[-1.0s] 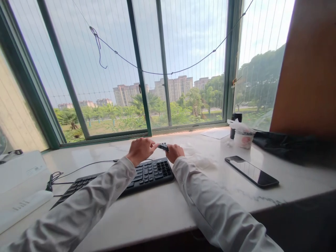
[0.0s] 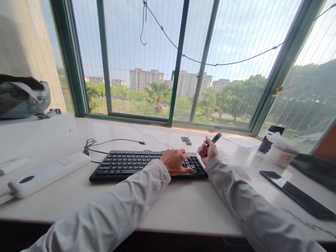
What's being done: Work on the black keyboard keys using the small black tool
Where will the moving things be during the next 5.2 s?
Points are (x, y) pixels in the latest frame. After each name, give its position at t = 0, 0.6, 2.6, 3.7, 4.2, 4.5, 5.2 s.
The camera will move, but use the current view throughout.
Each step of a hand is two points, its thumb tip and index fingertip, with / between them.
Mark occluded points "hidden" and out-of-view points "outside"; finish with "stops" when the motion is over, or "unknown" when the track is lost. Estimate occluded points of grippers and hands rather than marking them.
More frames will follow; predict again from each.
small black keycap puller tool: (215, 140) (205, 143) (202, 142) (203, 142) (200, 142) (201, 143) (202, 144)
left hand: (197, 174)/(190, 159) (197, 175)/(191, 166) (192, 166)/(192, 166) stops
right hand: (206, 135)/(206, 143) (195, 141)/(198, 150) (191, 144)/(197, 151) (193, 144)/(199, 151) (190, 145)/(196, 151) (191, 141)/(197, 152) (192, 144)/(198, 155)

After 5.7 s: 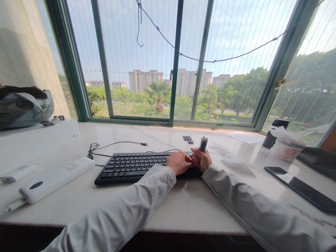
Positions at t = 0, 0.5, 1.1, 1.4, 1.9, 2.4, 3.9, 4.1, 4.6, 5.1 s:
small black keycap puller tool: (203, 146) (204, 148) (209, 141) (199, 146) (194, 149) (195, 149) (202, 145) stops
black keycap: hidden hidden hidden hidden (183, 150) (185, 151) (183, 144) (184, 141) hidden hidden
left hand: (195, 164)/(192, 164) (196, 164)/(193, 163) (193, 155)/(190, 156) (185, 147)/(185, 147) (186, 152)/(187, 148) (188, 154)/(188, 150) (183, 146)/(182, 144) (185, 143)/(184, 141) stops
right hand: (191, 148)/(200, 157) (191, 151)/(199, 161) (197, 141)/(204, 151) (192, 146)/(193, 152) (189, 150)/(194, 156) (189, 149)/(192, 155) (207, 150)/(206, 149) (208, 150)/(208, 148) stops

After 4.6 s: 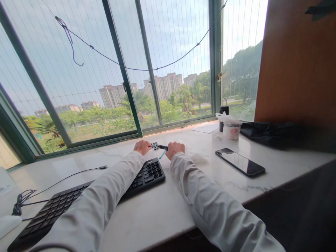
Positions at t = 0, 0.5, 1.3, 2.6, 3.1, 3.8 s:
left hand: (151, 147)/(152, 148) (153, 149)/(153, 149) (153, 149)/(152, 148) (148, 148)/(149, 148) (147, 168)/(150, 166) (153, 185)/(154, 174)
right hand: (168, 151)/(170, 149) (169, 151)/(170, 149) (168, 151)/(169, 149) (168, 152)/(169, 150) (168, 151)/(170, 151) (154, 152)/(158, 156)

